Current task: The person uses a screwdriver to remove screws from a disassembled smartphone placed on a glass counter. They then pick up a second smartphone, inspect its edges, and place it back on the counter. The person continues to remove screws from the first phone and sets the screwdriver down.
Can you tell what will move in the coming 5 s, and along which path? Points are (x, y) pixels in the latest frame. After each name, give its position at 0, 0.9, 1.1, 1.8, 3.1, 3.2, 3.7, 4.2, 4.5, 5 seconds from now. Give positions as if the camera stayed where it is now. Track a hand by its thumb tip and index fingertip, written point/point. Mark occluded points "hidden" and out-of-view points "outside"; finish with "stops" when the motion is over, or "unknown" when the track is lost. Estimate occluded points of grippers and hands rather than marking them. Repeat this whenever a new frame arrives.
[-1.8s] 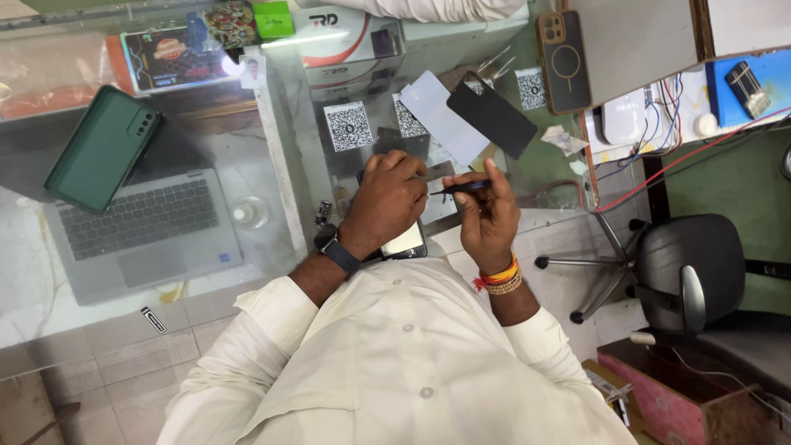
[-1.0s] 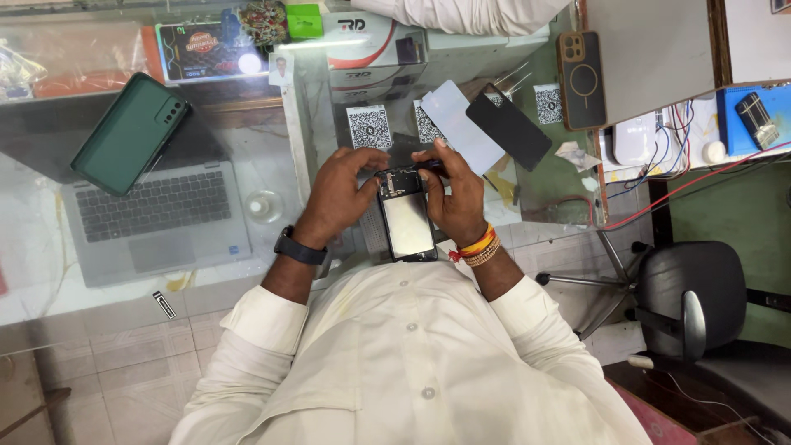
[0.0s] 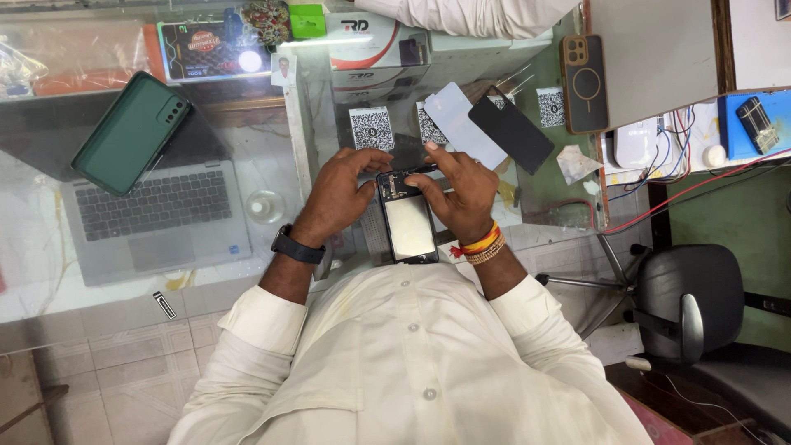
dark precision screwdriver: (423, 168) (413, 160) (419, 156) (417, 163) (484, 189) (493, 192) (504, 193) (496, 201) (492, 204) (426, 229)
left hand: (370, 187)/(388, 158) (367, 185)/(387, 157) (366, 184)/(387, 158) (364, 184)/(386, 157) (406, 171)/(403, 171) (406, 170)/(404, 170) (405, 174)/(404, 171) (402, 178)/(403, 175) (403, 180)/(404, 176) (408, 174)/(406, 171)
right hand: (411, 177)/(429, 142) (414, 165)/(413, 131) (426, 160)/(416, 125) (414, 165)/(410, 137) (476, 193)/(511, 160) (483, 195)/(521, 165) (492, 196)/(536, 167) (485, 205)/(522, 176) (481, 208)/(516, 178) (395, 259)/(429, 201)

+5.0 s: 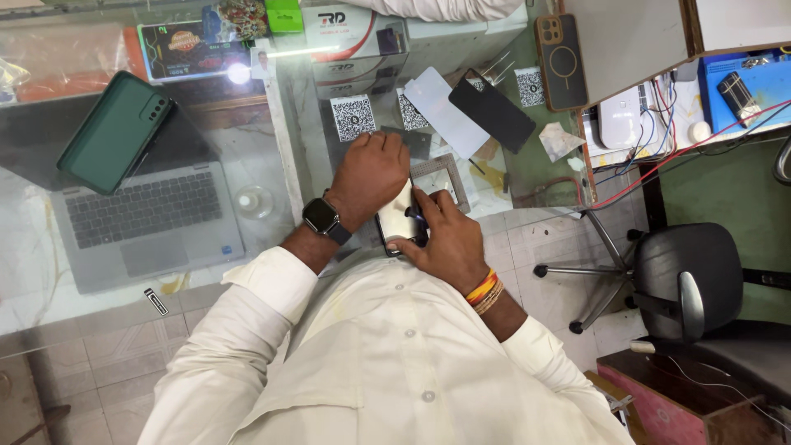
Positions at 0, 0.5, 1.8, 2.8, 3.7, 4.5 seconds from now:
dark precision screwdriver: (415, 214) (418, 213) (397, 197) (458, 191) (453, 231) (465, 233)
disassembled smartphone: (398, 216) (398, 207) (392, 196) (380, 214) (379, 218) (382, 202)
small black camera cover piece: hidden hidden (328, 197) (287, 182) stops
grey rectangular frame tray: (424, 194) (424, 194) (424, 194) (403, 193) (403, 205) (409, 199)
left hand: (394, 162)/(392, 158) (388, 159)/(383, 153) (331, 207)/(324, 185) (365, 237)/(375, 186) (373, 248)/(358, 204) (373, 239)/(373, 186)
right hand: (386, 246)/(416, 186) (390, 239)/(418, 189) (378, 227)/(413, 160) (453, 219)/(450, 182) (441, 217)/(455, 201) (453, 219)/(465, 208)

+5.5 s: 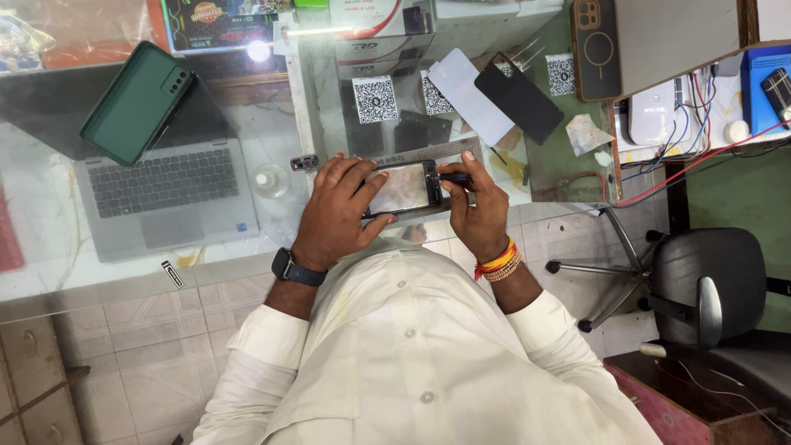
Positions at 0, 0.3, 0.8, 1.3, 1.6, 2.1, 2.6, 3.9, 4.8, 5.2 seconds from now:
dark precision screwdriver: (455, 178) (454, 177) (454, 179) (436, 182) (434, 176) (436, 173) (436, 178) (434, 177) (441, 175) (435, 176)
left hand: (393, 222)/(385, 174) (393, 221)/(386, 176) (393, 219)/(386, 177) (395, 221)/(391, 174) (395, 220)/(388, 167) (393, 218)/(386, 169) (401, 220)/(396, 172) (402, 224)/(397, 187) (404, 233)/(398, 189) (406, 235)/(400, 189)
right hand: (446, 179)/(466, 150) (448, 180)/(469, 150) (446, 181)/(465, 153) (442, 184)/(431, 161) (435, 177)/(432, 157) (451, 173)/(430, 159) (434, 188)/(429, 165) (437, 186)/(427, 163) (443, 178)/(433, 155) (424, 193)/(433, 160)

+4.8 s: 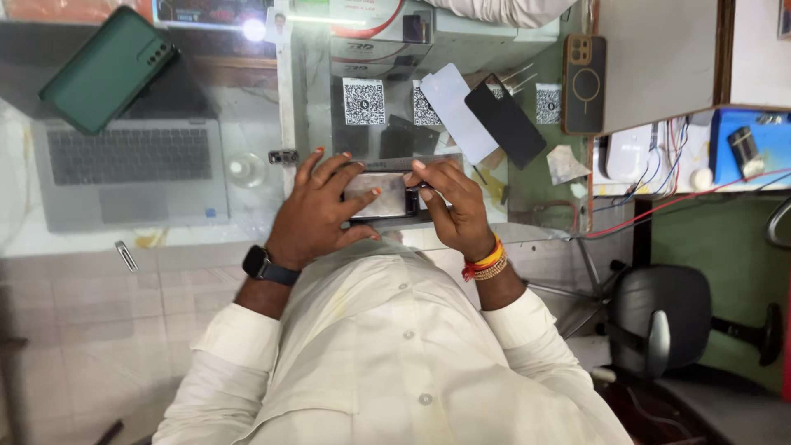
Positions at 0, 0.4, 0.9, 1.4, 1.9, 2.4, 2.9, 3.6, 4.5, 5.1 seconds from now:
dark precision screwdriver: (421, 187) (415, 188) (421, 187) (421, 190) (418, 192) (451, 187) (494, 187) (491, 202) (452, 193) (447, 183)
left hand: (378, 239)/(377, 194) (380, 242)/(380, 195) (380, 239)/(379, 195) (390, 227)/(395, 202) (387, 217)/(391, 204) (405, 199)/(403, 191) (416, 190)/(415, 189) (396, 202)/(399, 185) (400, 178)/(402, 174) (409, 176)/(408, 173)
right hand: (423, 190)/(415, 167) (403, 203)/(414, 172) (426, 197)/(425, 167) (416, 190)/(423, 165) (416, 204)/(422, 177) (445, 191)/(477, 160) (482, 190)/(529, 170) (481, 204)/(527, 188) (447, 199)/(483, 181) (441, 188)/(474, 166)

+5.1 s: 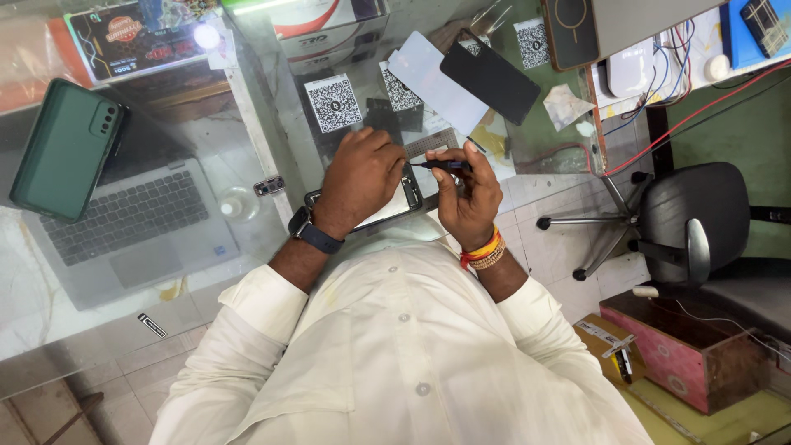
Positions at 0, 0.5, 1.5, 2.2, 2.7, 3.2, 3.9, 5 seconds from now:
dark precision screwdriver: (444, 164) (432, 166) (423, 160) (424, 159) (419, 160) (437, 150) (498, 160) (445, 173)
left hand: (402, 164)/(400, 161) (395, 199)/(393, 167) (377, 229)/(365, 180) (377, 231)/(364, 180) (376, 230)/(364, 181) (376, 208)/(368, 191) (420, 177)/(423, 176) (386, 212)/(385, 183)
right hand: (439, 169)/(467, 140) (422, 168)/(444, 145) (429, 162)/(423, 139) (411, 170)/(420, 137) (410, 175)/(412, 143) (434, 155)/(445, 117) (487, 165)/(533, 135) (437, 176)/(467, 147)

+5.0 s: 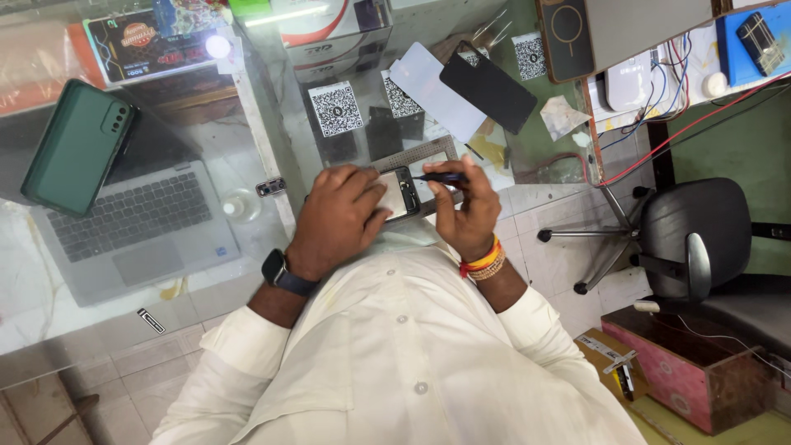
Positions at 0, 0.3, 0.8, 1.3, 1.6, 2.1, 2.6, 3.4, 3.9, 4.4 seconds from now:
dark precision screwdriver: (442, 178) (426, 169) (414, 174) (410, 177) (408, 174) (405, 172) (444, 163) (417, 196) (410, 224) (408, 225)
left hand: (385, 216)/(384, 187) (393, 233)/(386, 183) (393, 230)/(388, 184) (395, 230)/(390, 181) (395, 229)/(391, 179) (397, 227)/(392, 179) (399, 193)/(394, 172) (396, 171)/(392, 176) (399, 171)/(395, 168) (400, 168)/(395, 166)
right hand: (435, 182)/(464, 153) (420, 172)/(440, 143) (398, 188)/(410, 169) (408, 176)/(399, 164) (427, 179)/(405, 168) (418, 174)/(400, 163) (441, 165)/(465, 137) (421, 199)/(419, 180) (389, 218)/(396, 202) (389, 219)/(393, 206)

